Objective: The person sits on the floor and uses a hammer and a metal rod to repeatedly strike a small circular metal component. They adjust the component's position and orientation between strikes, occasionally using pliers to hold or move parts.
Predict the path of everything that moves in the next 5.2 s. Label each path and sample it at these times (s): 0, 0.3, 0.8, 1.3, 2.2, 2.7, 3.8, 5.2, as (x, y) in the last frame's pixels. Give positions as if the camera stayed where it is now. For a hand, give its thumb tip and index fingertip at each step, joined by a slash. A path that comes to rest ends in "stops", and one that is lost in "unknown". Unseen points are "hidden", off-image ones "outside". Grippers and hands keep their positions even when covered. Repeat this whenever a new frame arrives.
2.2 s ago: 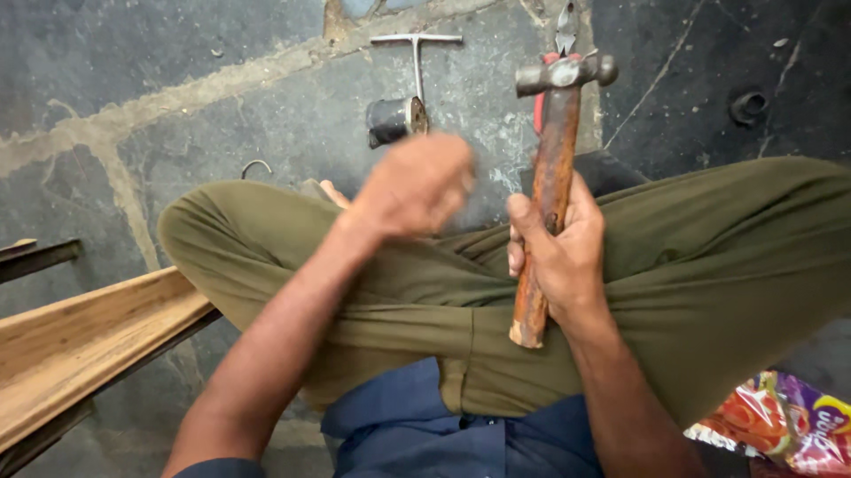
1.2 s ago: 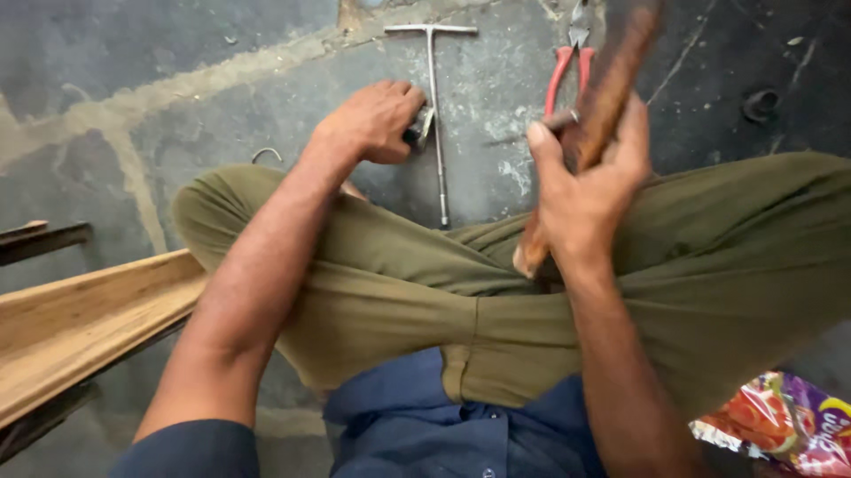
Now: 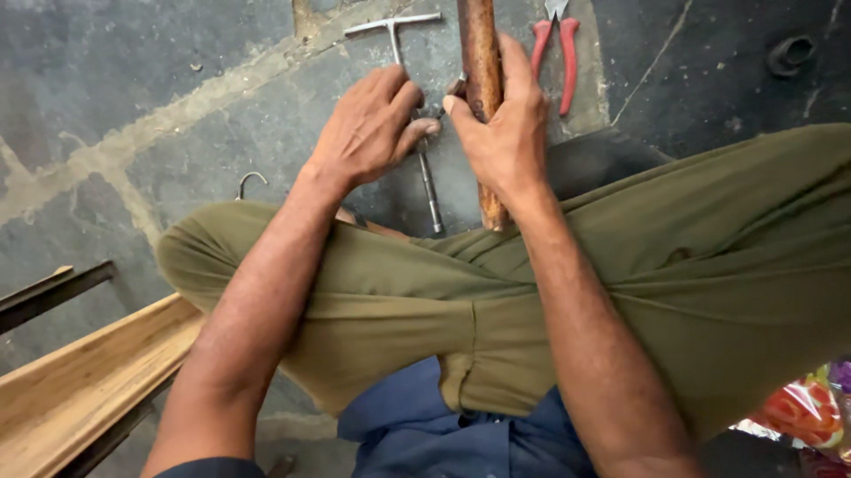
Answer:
ball-peen hammer with wooden handle: (481, 80) (489, 82) (486, 81) (534, 135) hidden (509, 244) hidden (540, 260)
thin metal rod: (447, 101) (448, 98) (444, 91) (423, 106) (427, 119) (414, 109) (431, 130) (422, 126)
left hand: (437, 129)/(414, 102) (439, 130)/(438, 102) (434, 115)/(432, 105) (427, 123)/(410, 120) (428, 131)/(417, 124) (422, 130)/(411, 124) (427, 146)/(422, 134) (422, 142)/(412, 131)
right hand: (451, 98)/(497, 29) (451, 91)/(496, 33) (440, 96)/(482, 41) (508, 120)/(553, 54) (571, 248)/(676, 159) (525, 188)/(575, 111) (506, 228)/(550, 161) (510, 196)/(557, 121)

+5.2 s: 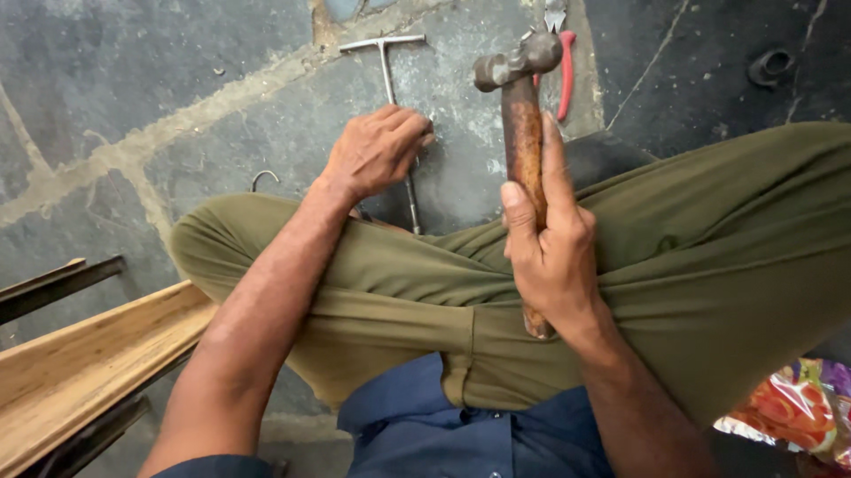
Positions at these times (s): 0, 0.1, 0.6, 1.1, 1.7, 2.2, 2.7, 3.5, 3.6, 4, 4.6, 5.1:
ball-peen hammer with wooden handle: (525, 166) (520, 166) (494, 177) (483, 178) (440, 238) (515, 150) (518, 85) (516, 75) stops
thin metal rod: (428, 126) (427, 124) (427, 122) (403, 96) (327, 47) (338, 45) (350, 43) (411, 48) (418, 49) (402, 38) (443, 58) (424, 70)
black cylindrical metal component: hidden hidden hidden hidden (369, 107) (361, 110) (372, 98) (444, 104) (451, 111) (450, 93) (452, 123) (426, 116)
T-handle socket wrench: (391, 97) (391, 97) (391, 97) (391, 97) (391, 97) (426, 102) (438, 86) (438, 86) (438, 86) (438, 86) (438, 86) (416, 80)
left hand: (427, 141)/(418, 131) (428, 141)/(416, 132) (427, 140)/(419, 130) (409, 119)/(399, 115) (350, 59)/(353, 61) (327, 56)/(328, 65) (386, 121)/(351, 78) (438, 140)/(410, 90) (439, 145)/(414, 84) (454, 129)/(417, 83) (442, 140)/(443, 83) (430, 145)/(411, 103)
right hand: (509, 182)/(552, 113) (505, 184)/(547, 116) (485, 203)/(523, 130) (468, 196)/(492, 126) (414, 227)/(407, 194) (499, 143)/(519, 98) (498, 105)/(520, 32) (444, 134)/(451, 70) (444, 138)/(458, 71) (446, 133)/(488, 89) (437, 178)/(456, 138) (455, 171)/(470, 125)

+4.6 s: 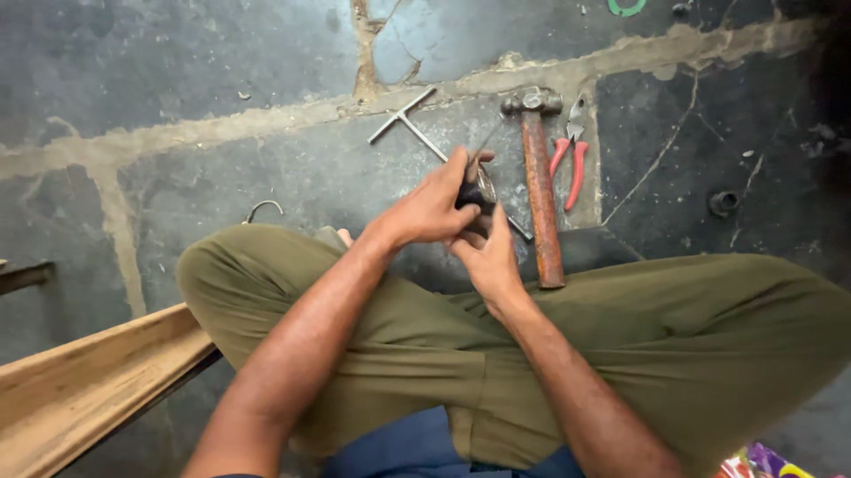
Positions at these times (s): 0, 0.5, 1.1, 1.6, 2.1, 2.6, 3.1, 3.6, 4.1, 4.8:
ball-peen hammer with wooden handle: (540, 183) (540, 183) (540, 183) (540, 183) (540, 183) (540, 183) (540, 183) (540, 183) (540, 166) (633, 211)
thin metal rod: (484, 142) (463, 146) (442, 125) (544, 169) (518, 180) (516, 181) (513, 178) (503, 177) (492, 161) (493, 177)
black cylindrical metal component: (476, 195) (457, 185) (461, 189) (461, 186) (451, 193) (450, 202) (460, 191) hidden hidden hidden
T-handle socket wrench: (440, 155) (438, 147) (464, 159) stops
left hand: (469, 210)/(479, 162) (454, 211)/(446, 172) (453, 170)/(445, 149) (464, 214)/(462, 153) (452, 217)/(458, 165) (450, 222)/(445, 178) (462, 210)/(457, 165) (488, 195)/(488, 171) (487, 179)/(489, 168) (488, 190)/(489, 183)
right hand: (450, 240)/(471, 207) (469, 237)/(490, 199) (482, 209)/(500, 171) (555, 163)/(545, 163) (521, 174)/(524, 168) (520, 173)/(520, 171) (518, 171)/(517, 172) (510, 171)/(512, 169) (514, 202)/(564, 150) (597, 249)/(629, 213)

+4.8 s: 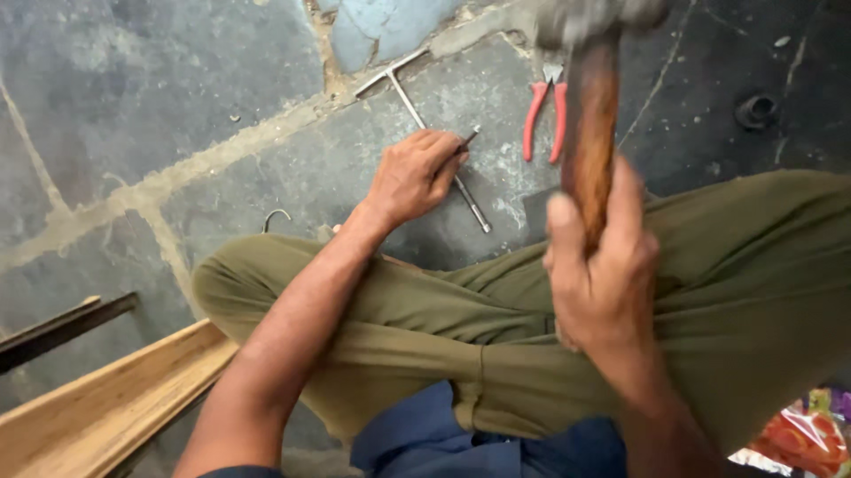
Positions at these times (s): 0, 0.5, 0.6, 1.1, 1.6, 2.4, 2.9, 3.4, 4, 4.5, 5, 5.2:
ball-peen hammer with wooden handle: (589, 153) (511, 202) (516, 202) (511, 202) (565, 187) (662, 213) (568, 186) (557, 194) (554, 197) (535, 206) (554, 193) (554, 190)
thin metal rod: (463, 143) (461, 150) (463, 150) (461, 149) (451, 144) (462, 151) (448, 137) (452, 144) (459, 147) (458, 150) (434, 125) (428, 122)
left hand: (460, 158)/(460, 151) (461, 162)/(455, 154) (459, 162)/(458, 152) (458, 162)/(453, 154) (453, 158)/(451, 151) (456, 166)/(456, 155) (449, 157)/(448, 149) (453, 156)/(454, 145) (454, 159)/(455, 150) (449, 161)/(451, 149) (440, 141)/(437, 131) (436, 138)/(430, 128)
right hand: (552, 204)/(588, 155) (508, 234)/(536, 163) (513, 233)/(540, 165) (510, 227)/(549, 156) (546, 223)/(595, 158) (586, 265)/(690, 193) (545, 230)/(600, 166) (537, 226)/(586, 160) (540, 236)/(600, 167) (519, 228)/(565, 164) (532, 224)/(582, 160) (531, 223)/(580, 159)

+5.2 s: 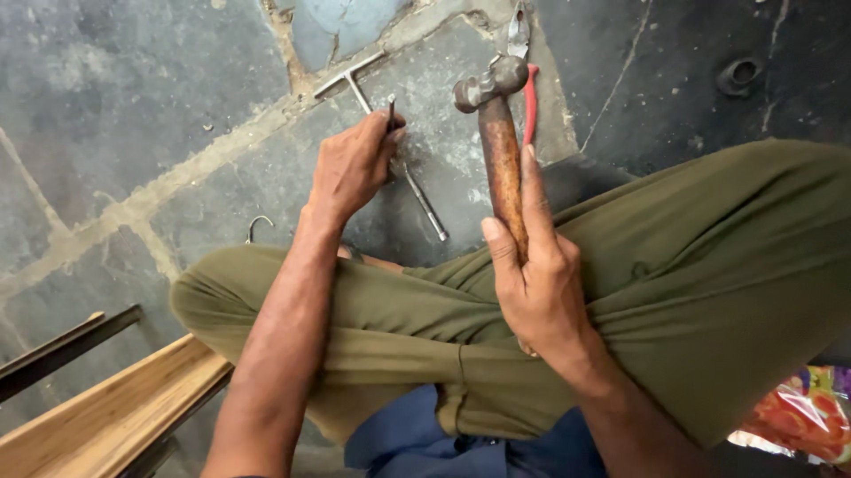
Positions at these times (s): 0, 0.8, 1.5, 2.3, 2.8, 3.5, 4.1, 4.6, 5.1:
ball-peen hammer with wooden handle: (505, 186) (500, 185) (466, 207) (510, 182) (500, 181) (460, 207) (488, 195) (493, 184) (487, 184)
thin metal rod: (391, 118) (399, 126) (409, 139) (395, 128) (402, 133) (400, 139) (382, 138) (366, 125) (378, 132)
left hand: (401, 134)/(394, 123) (405, 146)/(404, 135) (408, 153)/(407, 143) (396, 145)/(394, 131) (405, 151)/(401, 139) (404, 150)/(399, 142) (386, 147)/(381, 139) (379, 138)/(379, 136) (391, 142)/(385, 141)
right hand: (489, 221)/(535, 149) (487, 222)/(529, 151) (460, 237)/(485, 171) (495, 220)/(542, 153) (488, 216)/(531, 147) (451, 232)/(471, 163) (475, 215)/(518, 143) stops

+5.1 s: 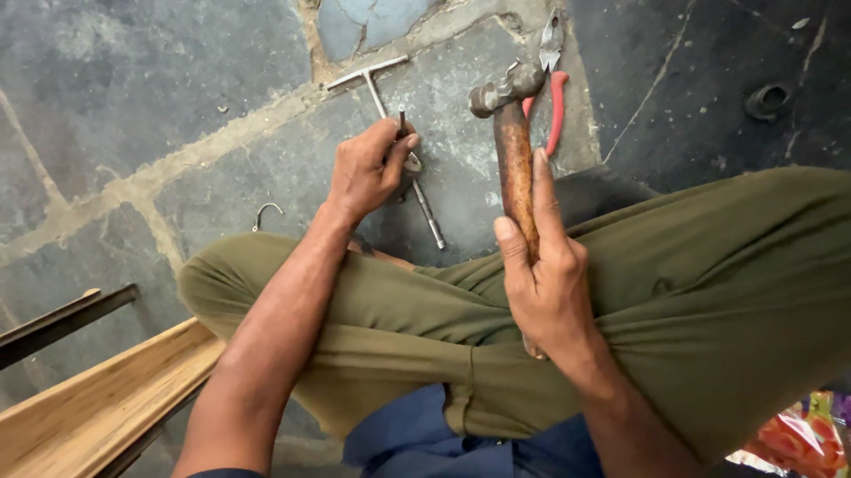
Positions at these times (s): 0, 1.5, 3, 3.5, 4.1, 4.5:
ball-peen hammer with wooden handle: (517, 190) (522, 184) (513, 188) (495, 214) (487, 198) (512, 188)
thin metal rod: (402, 127) (390, 123) (409, 126) (413, 133) (378, 98) (371, 111)
black cylindrical metal component: (407, 170) (406, 164) hidden hidden hidden (388, 153)
left hand: (414, 139)/(408, 137) (395, 126)/(394, 123) (417, 136)/(407, 128) (419, 141)/(408, 136) (389, 119)/(386, 121) (380, 117)/(378, 118)
right hand: (504, 219)/(547, 154) (507, 212)/(552, 144) (499, 212)/(541, 146) (486, 259)/(542, 174) (477, 227)/(512, 159) (498, 217)/(543, 145)

